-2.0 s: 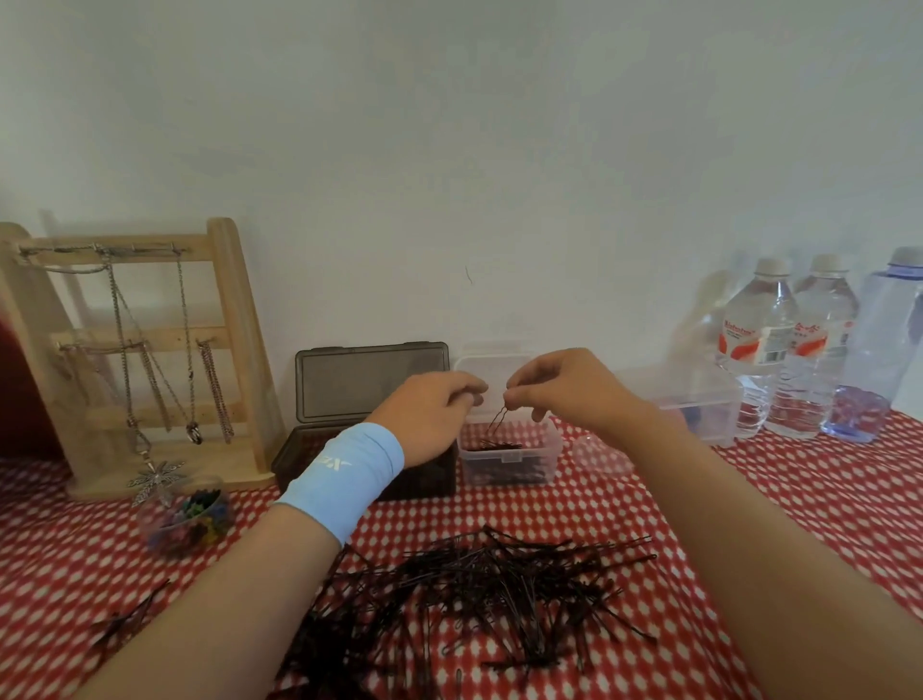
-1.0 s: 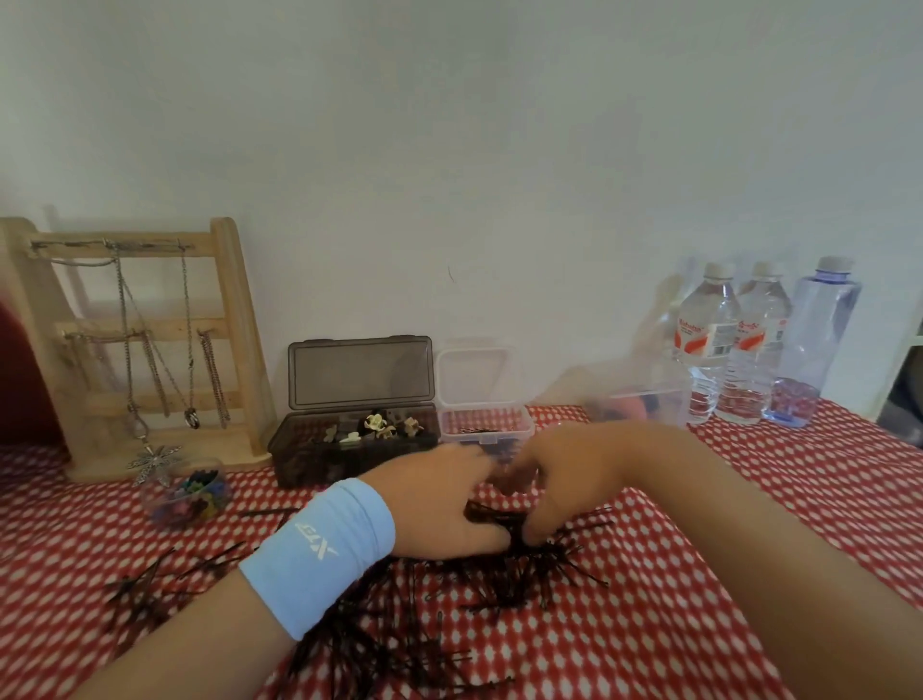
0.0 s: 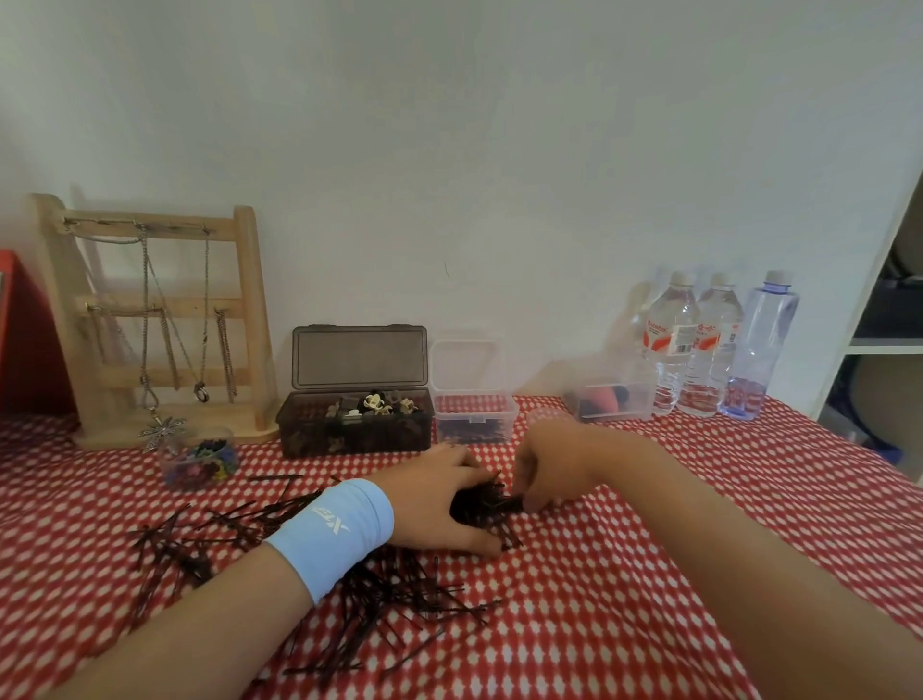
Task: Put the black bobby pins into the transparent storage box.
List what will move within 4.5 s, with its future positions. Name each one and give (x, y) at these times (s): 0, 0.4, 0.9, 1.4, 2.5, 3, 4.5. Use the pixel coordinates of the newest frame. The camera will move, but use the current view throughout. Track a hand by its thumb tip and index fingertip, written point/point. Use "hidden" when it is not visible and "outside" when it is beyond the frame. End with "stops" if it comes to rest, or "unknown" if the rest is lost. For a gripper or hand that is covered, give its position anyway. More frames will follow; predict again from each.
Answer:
pile of black bobby pins: (411, 556) (391, 543) (380, 547) (373, 553) stops
bunch of black bobby pins: hidden hidden (456, 490) (452, 484) (470, 432) (467, 445) (487, 398)
left hand: (502, 537)/(493, 469) (449, 506)/(459, 470) (446, 486)/(437, 478) (446, 485)/(449, 461) (441, 416)/(443, 405) (455, 408)/(462, 347) (499, 440)/(494, 448)
right hand: (523, 506)/(514, 493) (465, 488)/(458, 458) (459, 505)/(445, 482) (449, 490)/(455, 484) (458, 433)/(435, 440) (448, 442)/(426, 450) (474, 394)/(472, 384)

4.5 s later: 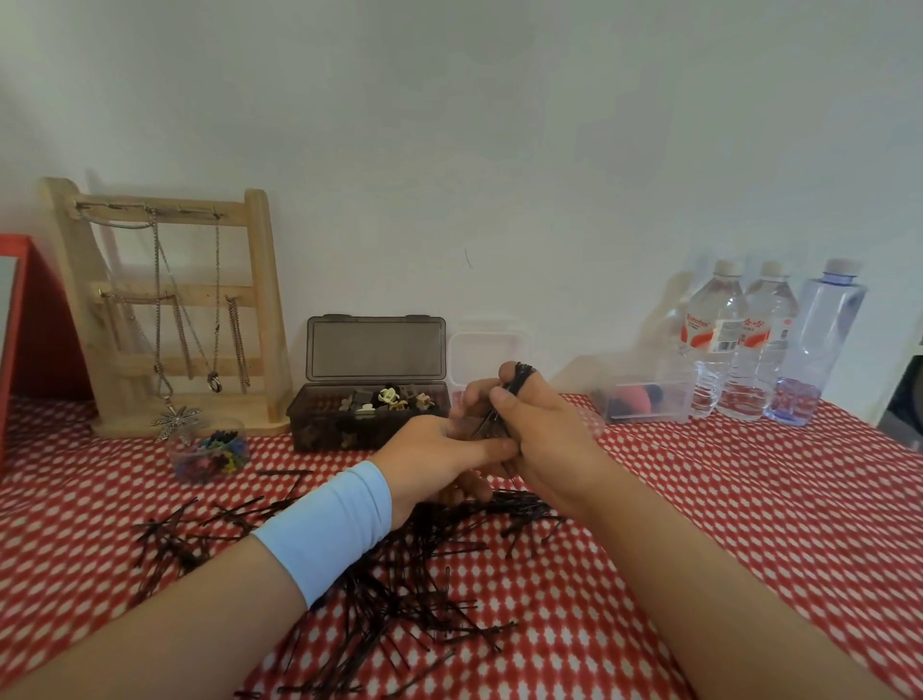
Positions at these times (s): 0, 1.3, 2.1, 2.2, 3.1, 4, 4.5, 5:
pile of black bobby pins: (389, 563) (389, 563) (389, 563) (389, 563) (391, 544) (391, 545) (390, 538) (369, 533)
bunch of black bobby pins: (506, 397) (504, 340) (494, 406) (491, 418) hidden hidden hidden hidden
left hand: (518, 443)/(514, 451) (436, 370)/(449, 369) (478, 415)/(477, 423) (472, 399)/(481, 396) (458, 548)/(464, 451) (434, 586)/(427, 521) (412, 575)/(395, 555) (348, 591)/(348, 569)
right hand: (493, 392)/(491, 380) (504, 348)/(486, 353) (497, 396)/(478, 397) (498, 380)/(478, 384) (495, 508)/(477, 478) (444, 554)/(453, 543) (447, 532)/(464, 519) (387, 560)/(398, 550)

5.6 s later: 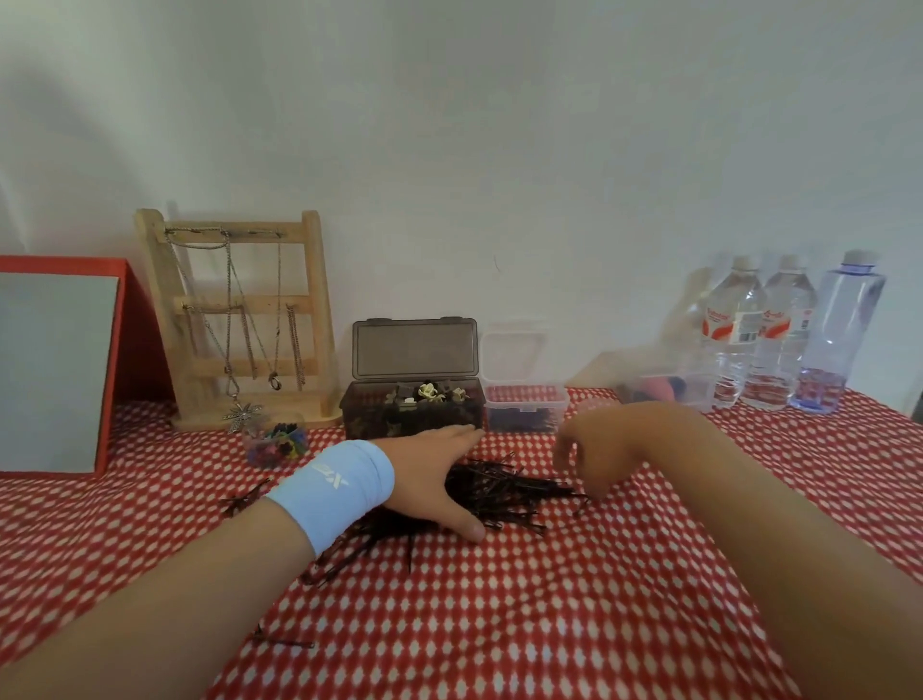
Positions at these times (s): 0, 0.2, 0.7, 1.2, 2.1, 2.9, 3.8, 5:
pile of black bobby pins: (447, 505) (460, 501) (503, 480) (440, 502) (414, 497) (435, 488) stops
bunch of black bobby pins: hidden hidden hidden (504, 485) (503, 477) (513, 445) (522, 438) (519, 437)
left hand: (486, 532)/(487, 425) (512, 521)/(509, 438) (537, 525)/(539, 448) (498, 507)/(498, 459) (498, 493)/(485, 466) (478, 457)/(471, 456) (498, 403)/(506, 399) (509, 400)/(536, 379)
right hand: (594, 495)/(557, 470) (562, 491)/(545, 483) (547, 483)/(532, 476) (514, 501)/(500, 469) (500, 487)/(486, 473) (521, 446)/(505, 446) (501, 438)/(490, 471) (495, 437)/(493, 445)

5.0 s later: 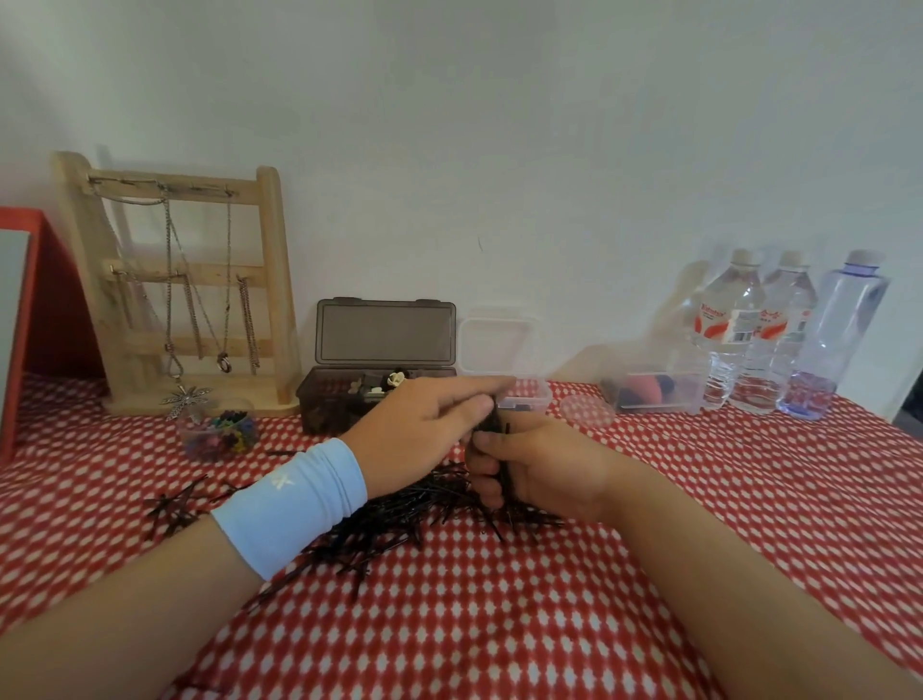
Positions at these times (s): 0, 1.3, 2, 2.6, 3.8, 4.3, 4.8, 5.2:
bunch of black bobby pins: (495, 440) (532, 378) (521, 382) (505, 355) (506, 391) (508, 406) stops
left hand: (485, 397)/(517, 375) (514, 447)/(523, 453) (479, 405)/(511, 407) (492, 291)/(507, 273) (489, 388)/(501, 392) (503, 416)/(517, 397) (494, 357)/(501, 332) (500, 392)/(497, 401)
right hand: (468, 438)/(465, 447) (509, 377)/(516, 362) (506, 375)/(491, 371) (485, 361)/(474, 357) (512, 384)/(488, 387) (530, 390)/(538, 393) (532, 359)/(533, 364) (506, 375)/(498, 379)

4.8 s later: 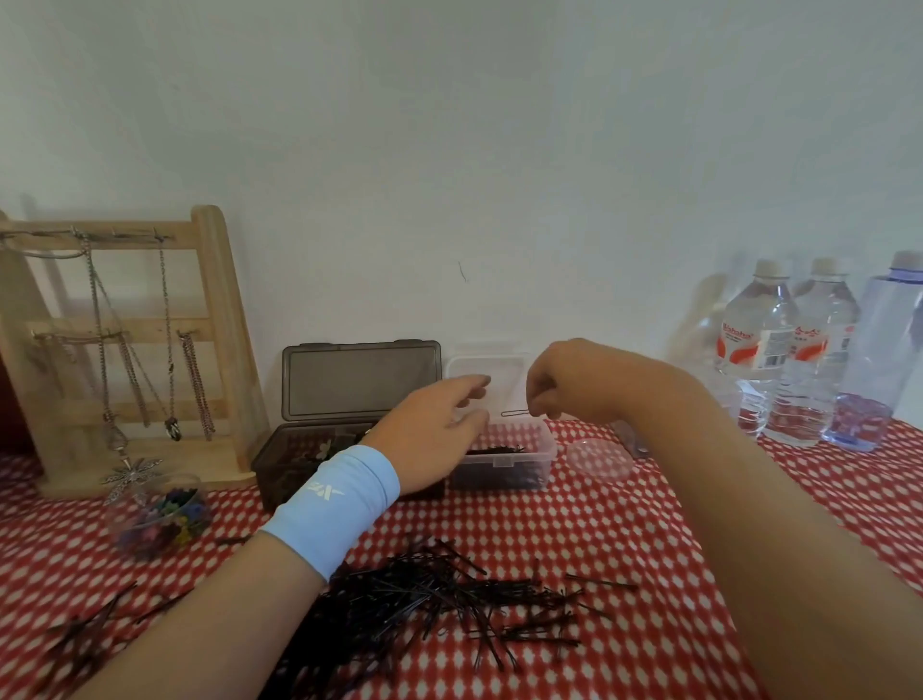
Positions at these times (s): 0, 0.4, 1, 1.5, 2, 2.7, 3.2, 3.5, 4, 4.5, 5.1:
pile of black bobby pins: (397, 606) (397, 606) (393, 614) (375, 628) (358, 637) (340, 641) (290, 658) (273, 680) (260, 693) outside outside
bunch of black bobby pins: hidden hidden hidden hidden hidden (440, 585) (424, 590) (425, 593) (429, 582) (436, 567) (476, 513)
left hand: (484, 408)/(491, 374) (493, 450)/(491, 457) (533, 649)/(519, 526) (488, 602)/(486, 536) (469, 626)/(470, 522) (437, 610)/(425, 560) (403, 627)/(429, 551) (412, 625)/(436, 496) (409, 617)/(407, 542) (388, 611)/(395, 542) (419, 534)/(415, 516)
right hand: (530, 405)/(531, 411) (500, 425)/(492, 429) (597, 598)/(578, 566) (518, 569)/(484, 547) (485, 594)/(464, 572) (463, 587)/(452, 569) (432, 624)/(431, 576) (435, 619)/(413, 516) (429, 597)/(407, 563) (450, 564)/(437, 557) (458, 509)/(442, 527)

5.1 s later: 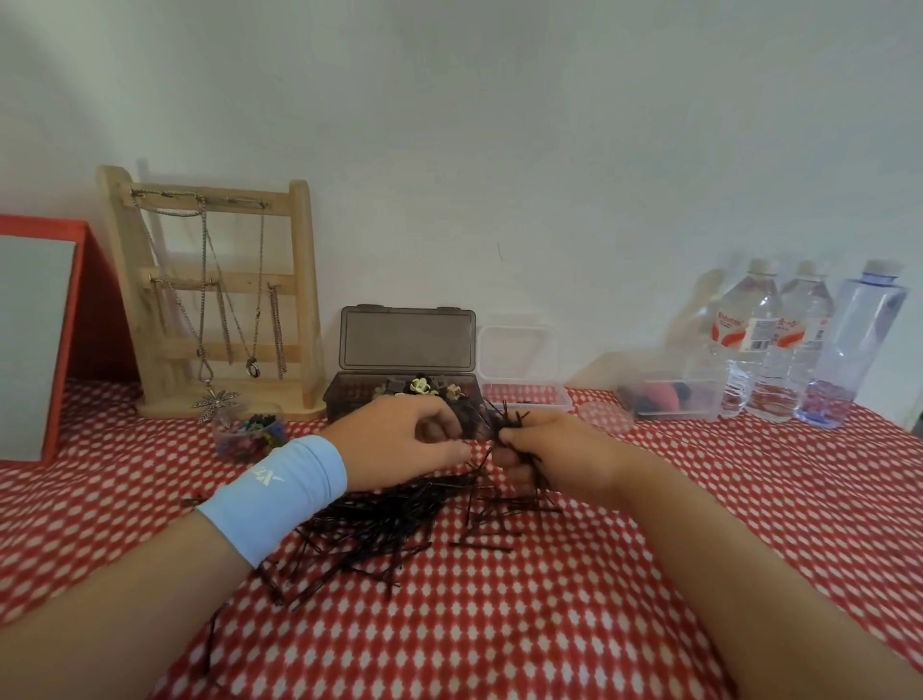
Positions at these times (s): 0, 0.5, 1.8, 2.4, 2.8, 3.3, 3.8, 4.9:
bunch of black bobby pins: (512, 437) (510, 435) (511, 437) (496, 442) (494, 435) (497, 435) (528, 378) (508, 336)
left hand: (470, 447)/(464, 436) (459, 400)/(479, 380) (462, 385)/(493, 362) (482, 401)/(511, 365) (476, 404)/(505, 357) (474, 409)/(496, 379) (509, 431)/(516, 457) (468, 333)/(485, 322)
right hand: (497, 435)/(486, 445) (483, 425)/(479, 439) (489, 412)/(480, 433) (466, 429)/(466, 451) (468, 429)/(472, 444) (472, 427)/(471, 443) (518, 359)/(506, 358) (503, 342)/(501, 354)

